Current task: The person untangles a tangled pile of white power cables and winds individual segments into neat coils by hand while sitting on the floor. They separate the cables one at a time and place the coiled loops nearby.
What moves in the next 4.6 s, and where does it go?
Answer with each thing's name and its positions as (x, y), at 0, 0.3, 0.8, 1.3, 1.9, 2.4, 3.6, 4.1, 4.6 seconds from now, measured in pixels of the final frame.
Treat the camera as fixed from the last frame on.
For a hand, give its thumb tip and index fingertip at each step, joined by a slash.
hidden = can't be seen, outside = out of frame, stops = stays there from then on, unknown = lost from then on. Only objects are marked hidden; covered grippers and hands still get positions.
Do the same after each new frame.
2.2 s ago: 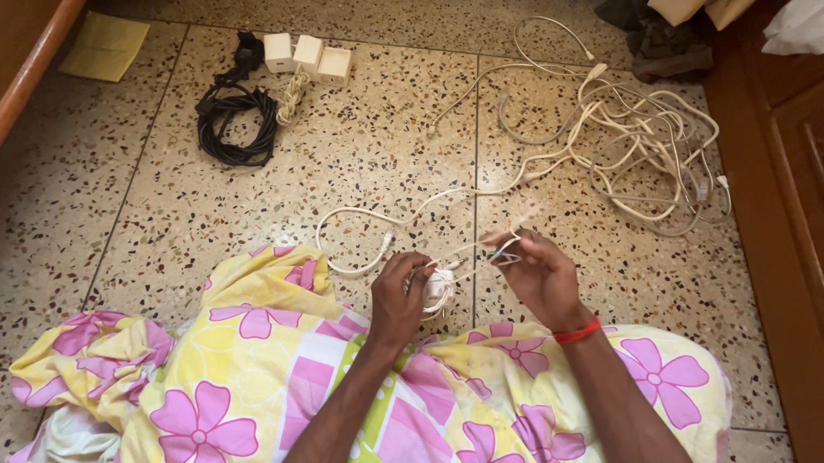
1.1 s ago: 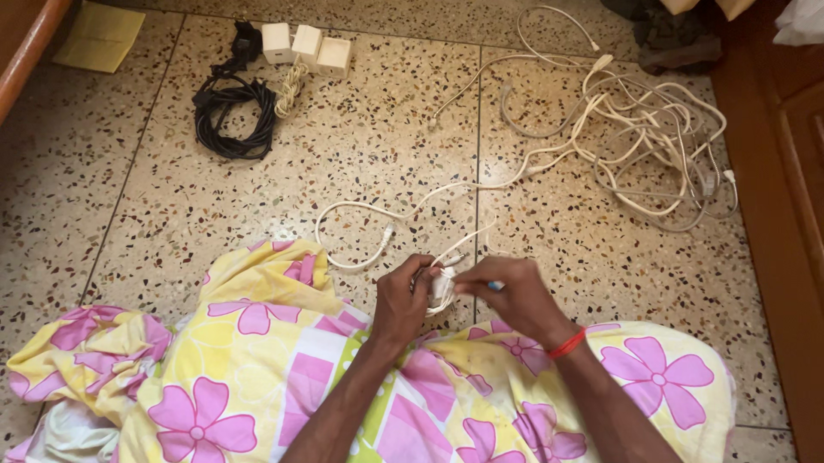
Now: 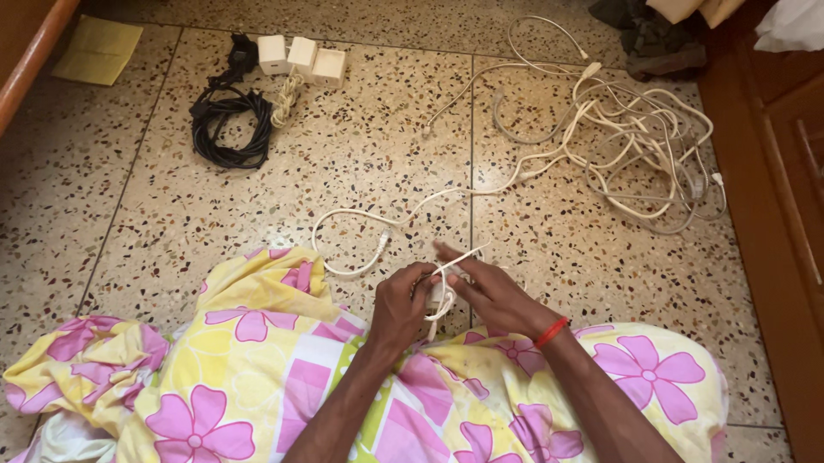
white charger with knotted cable: (440, 295) (441, 292) (442, 294) (443, 294) (440, 292) (444, 279) (440, 268) (455, 289) (439, 291)
left hand: (433, 276)/(436, 267) (435, 276)/(432, 267) (439, 280)/(435, 272) (438, 279)/(433, 269) (435, 277)/(431, 273) (456, 296)/(446, 274) (451, 282)/(442, 276) (457, 311)/(454, 313) (442, 280)/(436, 271)
right hand: (447, 280)/(435, 255) (459, 274)/(458, 273) (552, 212)/(544, 218) (494, 245)/(497, 221) (452, 300)/(440, 270) (457, 280)/(458, 271) (448, 283)/(451, 281) (458, 286)/(458, 272) (456, 271)/(448, 264)

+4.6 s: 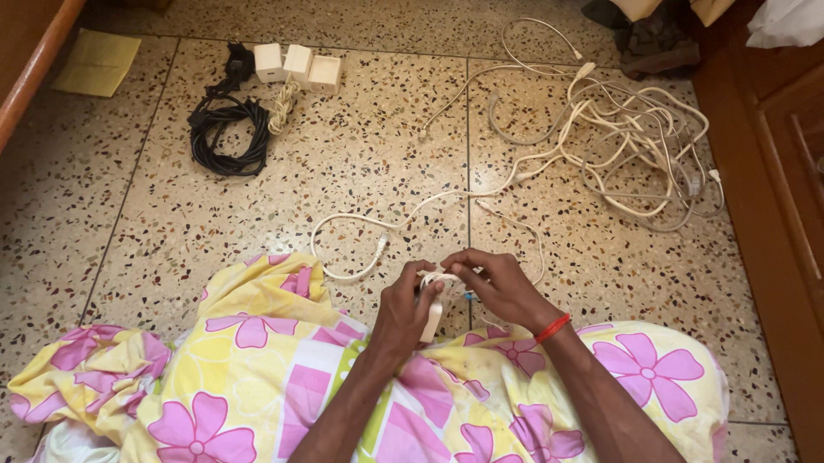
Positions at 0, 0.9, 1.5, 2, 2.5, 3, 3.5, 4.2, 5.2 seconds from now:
left hand: (438, 283)/(432, 273) (421, 286)/(433, 258) (429, 280)/(437, 270) (422, 292)/(442, 266) (418, 296)/(429, 283) (416, 287)/(425, 276) (420, 283)/(425, 278) stops
right hand: (452, 273)/(444, 267) (454, 287)/(450, 263) (457, 289)/(447, 285) (459, 271)/(461, 285) (461, 304)/(453, 286) (504, 256)/(507, 261) (492, 276)/(481, 266) (528, 237)/(514, 236) (435, 309)/(442, 289)

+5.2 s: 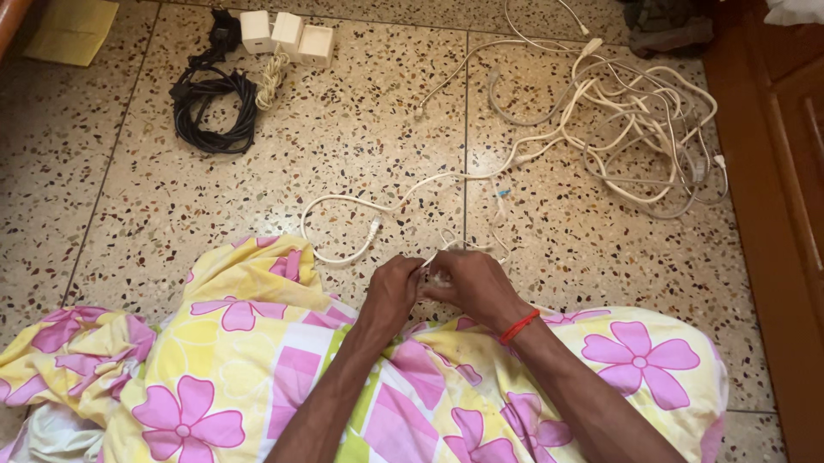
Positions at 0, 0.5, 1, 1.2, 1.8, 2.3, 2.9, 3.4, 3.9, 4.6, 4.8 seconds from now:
white charger with knotted cable: (429, 268) (431, 273) (430, 274) (430, 275) (433, 290) (429, 280) (427, 268) stops
left hand: (417, 269)/(421, 264) (418, 269)/(423, 262) (419, 266)/(419, 262) (417, 266)/(418, 263) (422, 275)/(432, 263) (412, 269)/(425, 243) (410, 259)/(415, 245) (411, 263)/(419, 259) (407, 280)/(415, 254) stops
right hand: (427, 292)/(434, 272) (433, 274)/(436, 262) (615, 170)/(594, 166) (597, 181)/(585, 178) (444, 276)/(429, 255) (448, 273)/(442, 265) (434, 272)/(437, 275) (440, 270)/(437, 255) (437, 291)/(432, 284) (499, 245)/(494, 228) (495, 241)/(478, 231)

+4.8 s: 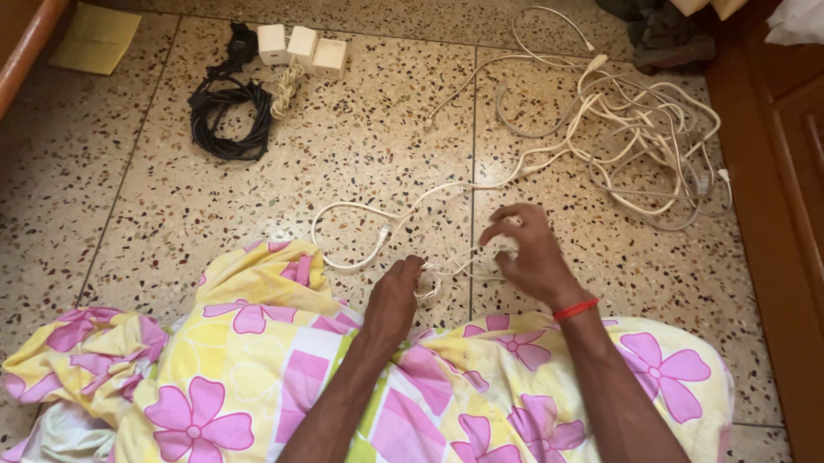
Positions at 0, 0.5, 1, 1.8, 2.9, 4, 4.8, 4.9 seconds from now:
left hand: (408, 280)/(419, 263) (405, 281)/(417, 264) (402, 279)/(414, 258) (404, 279)/(415, 260) (404, 275)/(414, 259) (418, 277)/(413, 267) (437, 266)/(433, 262) (438, 266)/(435, 263)
right hand: (501, 250)/(485, 240) (441, 284)/(442, 277) (532, 205)/(526, 209) (432, 298)/(432, 287) (438, 312)/(440, 307) (450, 273)/(442, 264) (454, 248)/(458, 222) (449, 263)/(446, 226)

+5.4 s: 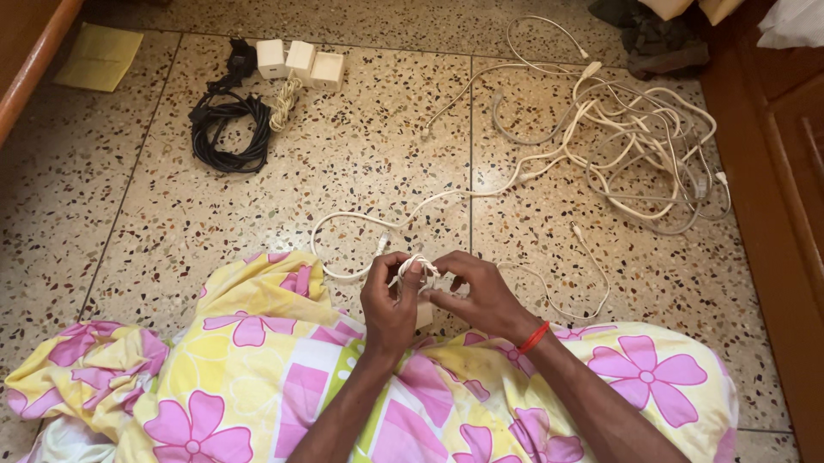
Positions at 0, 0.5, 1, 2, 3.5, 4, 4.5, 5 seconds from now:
white charger with knotted cable: (420, 279) (428, 284) (434, 287) (437, 295) (434, 289) (439, 294) (454, 302) (422, 287)
left hand: (416, 265)/(412, 262) (409, 273)/(426, 247) (419, 281)/(426, 254) (424, 278)/(430, 264) (416, 265)/(429, 258) (432, 277)/(437, 265) (452, 301)/(453, 286) (419, 271)/(414, 268)
right hand: (429, 295)/(430, 271) (439, 286)/(439, 239) (443, 296)/(438, 247) (442, 279)/(446, 278) (439, 294)/(434, 283) (481, 249)/(462, 264) (461, 275)/(455, 263) (502, 237)/(508, 230)

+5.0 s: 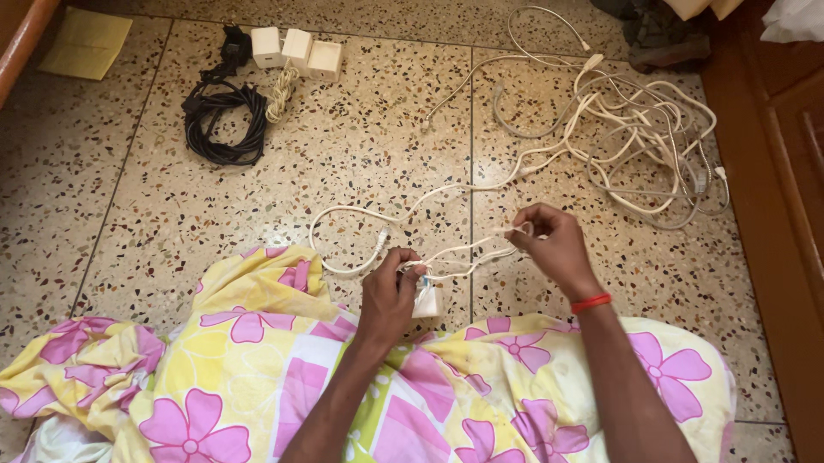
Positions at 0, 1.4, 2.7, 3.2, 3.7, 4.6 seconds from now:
white charger with knotted cable: (424, 283) (429, 287) (430, 285) (429, 280) (428, 279) (445, 294)
left hand: (421, 267)/(416, 264) (423, 268)/(419, 264) (430, 270)/(431, 267) (418, 260)/(423, 257) (420, 259)/(423, 258) (426, 288)/(454, 265)
right hand: (504, 233)/(511, 226) (633, 191)/(627, 188) (479, 249)/(473, 224) (452, 269)/(445, 258) (432, 291)/(434, 283) (449, 304)/(436, 257)

